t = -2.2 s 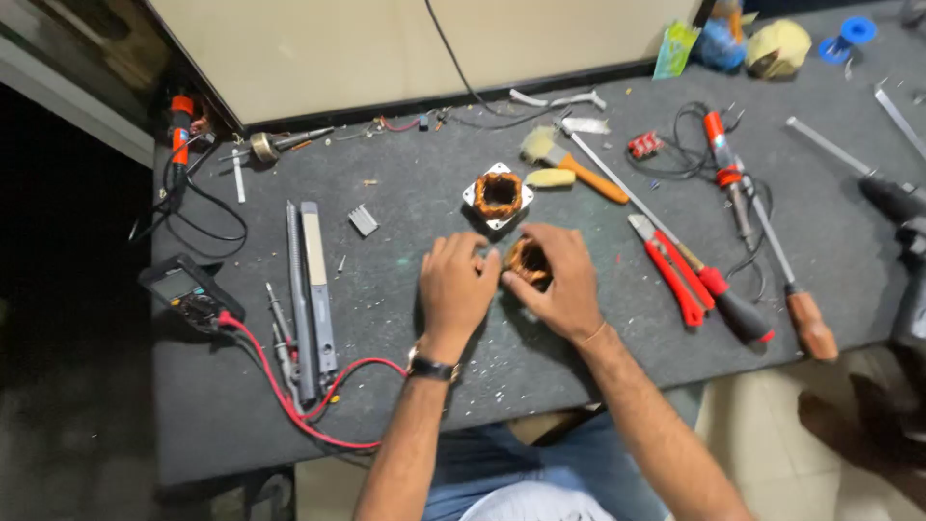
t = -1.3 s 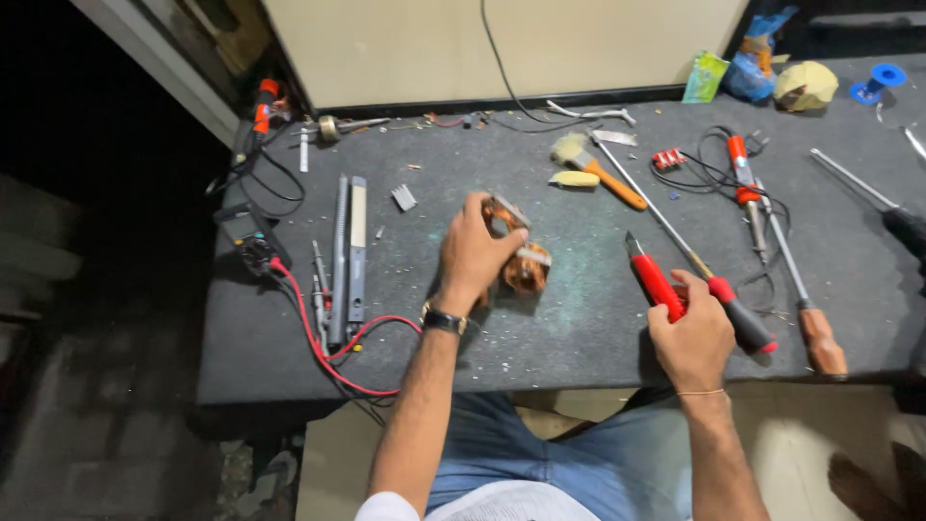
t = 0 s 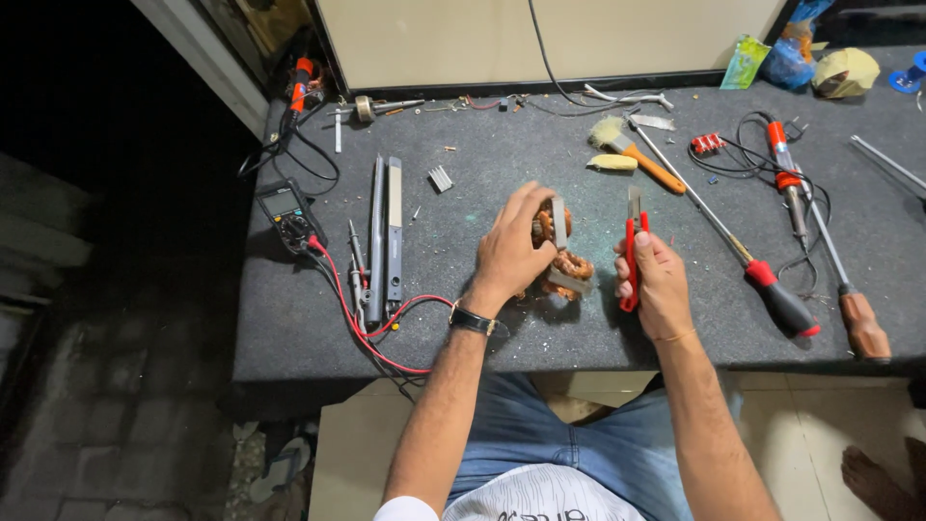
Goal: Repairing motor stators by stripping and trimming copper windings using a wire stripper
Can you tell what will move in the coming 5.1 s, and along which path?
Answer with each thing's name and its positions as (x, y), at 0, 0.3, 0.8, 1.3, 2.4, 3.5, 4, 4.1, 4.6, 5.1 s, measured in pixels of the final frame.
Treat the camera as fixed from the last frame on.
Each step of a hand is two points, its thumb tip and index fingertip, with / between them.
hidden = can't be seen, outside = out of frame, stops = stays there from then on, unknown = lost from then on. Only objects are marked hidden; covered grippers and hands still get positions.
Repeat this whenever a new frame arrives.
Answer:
red utility knife: (634, 250) (619, 260) (640, 251) (644, 262) (663, 249) (642, 248) (678, 250) (680, 255) (699, 271) (675, 290)
copper-wound stator with silver core: (553, 221) (572, 231) (574, 235) (579, 240) (579, 240) (579, 240) (585, 241) (584, 242) (594, 235) (590, 233)
stator with reddish copper windings: hidden hidden hidden (500, 299) (500, 299) (493, 226) stops
left hand: (548, 247)/(553, 195) (557, 245)/(583, 203) (567, 249)/(565, 196) (501, 270)/(507, 240) (632, 309)/(599, 239) (581, 249)/(562, 205) (630, 279)/(583, 214) (606, 289)/(581, 216) (599, 272)/(605, 202) (596, 270)/(603, 202)
right hand: (641, 232)/(618, 247) (624, 247)/(609, 248) (630, 253)/(648, 236) (641, 256)/(651, 237) (646, 259)/(666, 221) (648, 261)/(654, 220) (646, 252)/(656, 223) (659, 251)/(653, 231) (684, 253)/(676, 234) (659, 273)/(653, 247)

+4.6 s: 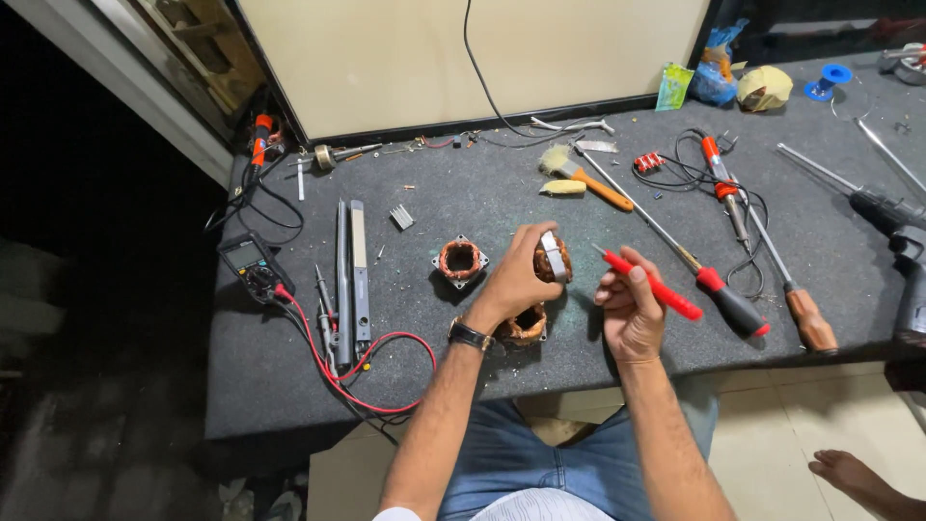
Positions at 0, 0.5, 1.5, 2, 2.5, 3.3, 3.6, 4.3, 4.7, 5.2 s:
red utility knife: (650, 284) (629, 304) (581, 293) (579, 290) (581, 289) (584, 297) (589, 294) (586, 290) (585, 304) (585, 293)
right hand: (636, 268)/(628, 251) (612, 290)/(605, 265) (553, 278)/(560, 260) (554, 276)/(562, 259) (560, 278)/(574, 259) (562, 282)/(574, 263) (564, 278)/(576, 259) (562, 276)/(575, 257) (561, 294)/(574, 271) (561, 279)/(574, 259)

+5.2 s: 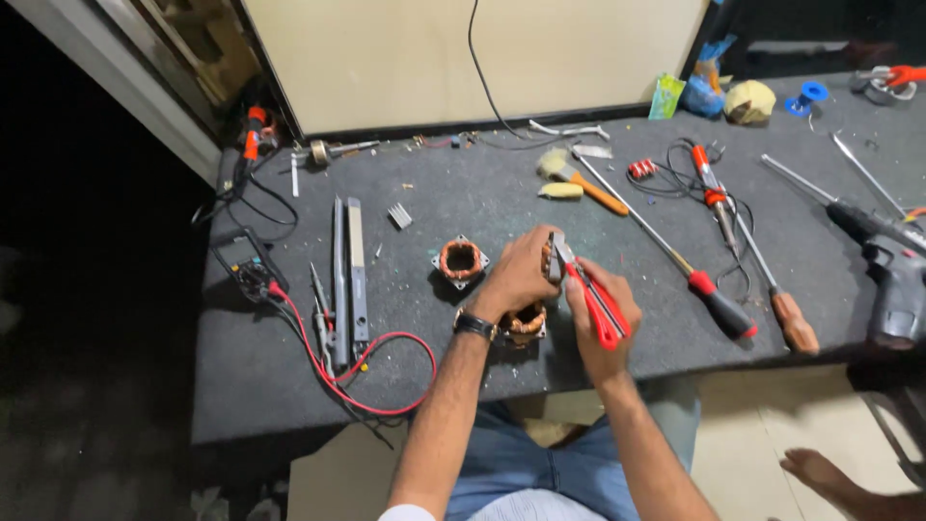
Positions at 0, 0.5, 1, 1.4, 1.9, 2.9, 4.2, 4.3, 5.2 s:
red utility knife: (592, 294) (592, 307) (598, 304) (596, 315) (593, 294) (597, 300) (590, 318) stops
left hand: (557, 291)/(561, 237) (557, 294)/(560, 236) (566, 293)/(563, 240) (563, 291)/(564, 236) (564, 292)/(559, 237) (565, 294)/(565, 241) (564, 292)/(558, 239) (582, 302)/(560, 240) (570, 289)/(558, 240)
right hand: (569, 280)/(582, 261) (568, 292)/(581, 272) (576, 288)/(591, 267) (571, 301)/(586, 277) (569, 278)/(583, 258) (575, 287)/(587, 266) (567, 305)/(582, 280) (569, 294)/(588, 270) (565, 298)/(586, 272)

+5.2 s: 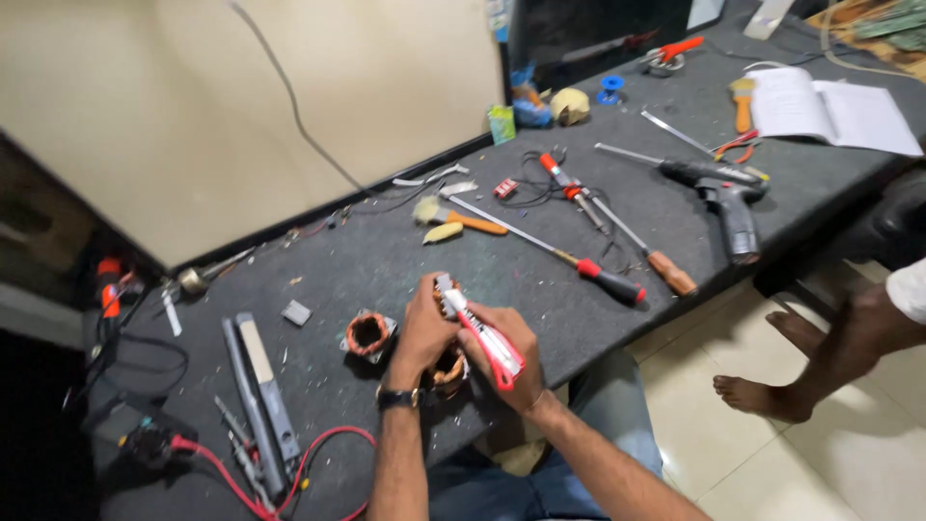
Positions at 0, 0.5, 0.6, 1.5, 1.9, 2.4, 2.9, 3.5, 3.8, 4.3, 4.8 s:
red utility knife: (485, 340) (479, 331) (483, 340) (481, 326) (481, 335) (490, 332) (494, 333) (498, 335) (500, 338) (497, 330) (498, 326)
right hand: (459, 336)/(468, 305) (455, 326)/(458, 301) (456, 338)/(461, 313) (458, 323)/(460, 300) (455, 332)/(463, 307) (464, 325)/(471, 294) (472, 325)/(475, 298) (476, 328)/(478, 304) (478, 330)/(481, 307) (477, 326)/(479, 304) (478, 321)/(482, 298)

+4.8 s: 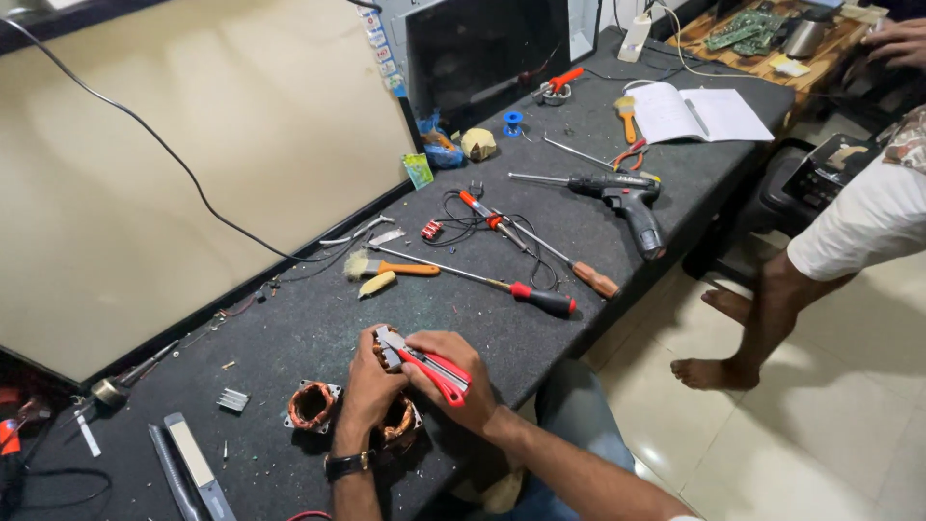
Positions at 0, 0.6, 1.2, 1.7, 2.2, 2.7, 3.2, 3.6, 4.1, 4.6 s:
red utility knife: (428, 368) (433, 378) (436, 382) (431, 367) (436, 374) (431, 372) (448, 335) stops
copper-wound stator with silver core: (388, 349) (387, 349) (386, 349) (387, 347) (388, 349) (384, 348) (385, 349) (384, 349) (385, 348) (373, 336)
left hand: (412, 370)/(391, 332) (415, 378)/(391, 335) (412, 370)/(389, 334) (415, 368)/(389, 330) (414, 374)/(390, 332) (407, 376)/(389, 333) (413, 372)/(387, 331) (414, 371)/(387, 329) (416, 368)/(392, 327) (404, 356)/(363, 309)
right hand: (407, 367)/(407, 344) (410, 378)/(412, 352) (411, 383)/(412, 355) (409, 366)/(409, 341) (414, 375)/(413, 350) (408, 372)/(408, 346) (425, 331)/(424, 317) (423, 331)/(424, 315) (422, 329)/(425, 313) (415, 333)/(418, 316)

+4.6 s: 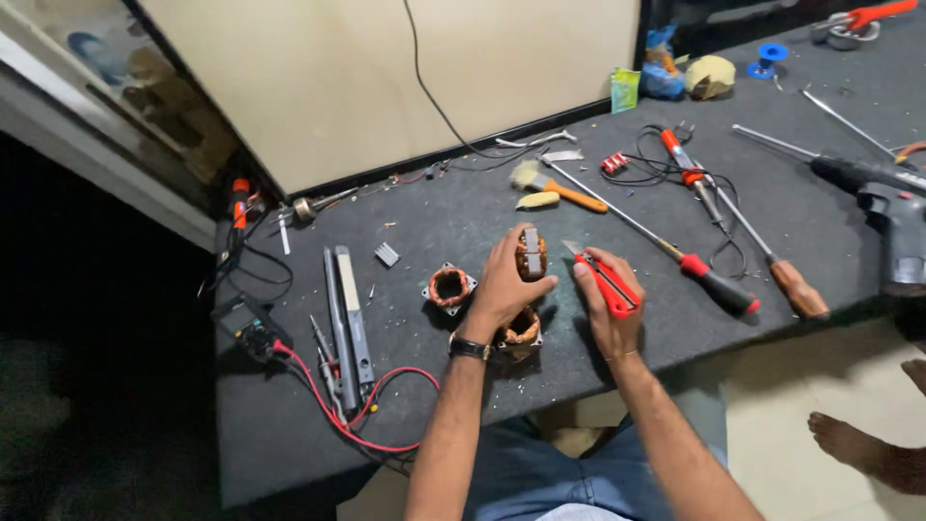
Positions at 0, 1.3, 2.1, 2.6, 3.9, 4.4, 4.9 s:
red utility knife: (605, 281) (608, 282) (612, 279) (610, 287) (605, 290) (612, 290) (617, 358)
copper-wound stator with silver core: (531, 253) (522, 251) (519, 252) (519, 252) (495, 232) (437, 241) (429, 245)
copper-wound stator with dull core: (519, 327) (519, 327) (531, 313) (524, 309) (524, 315) (524, 315) (530, 301)
left hand: (554, 284)/(530, 223) (537, 282)/(507, 226) (561, 341)/(529, 286) (554, 332)/(511, 285) (485, 228)/(490, 230) (445, 263)/(425, 206) (554, 324)/(534, 280)
right hand: (578, 267)/(586, 252) (577, 269)/(589, 253) (589, 263)/(595, 252) (583, 270)/(593, 256) (582, 281)/(587, 265) (584, 275)/(593, 258) (581, 339)/(587, 319)

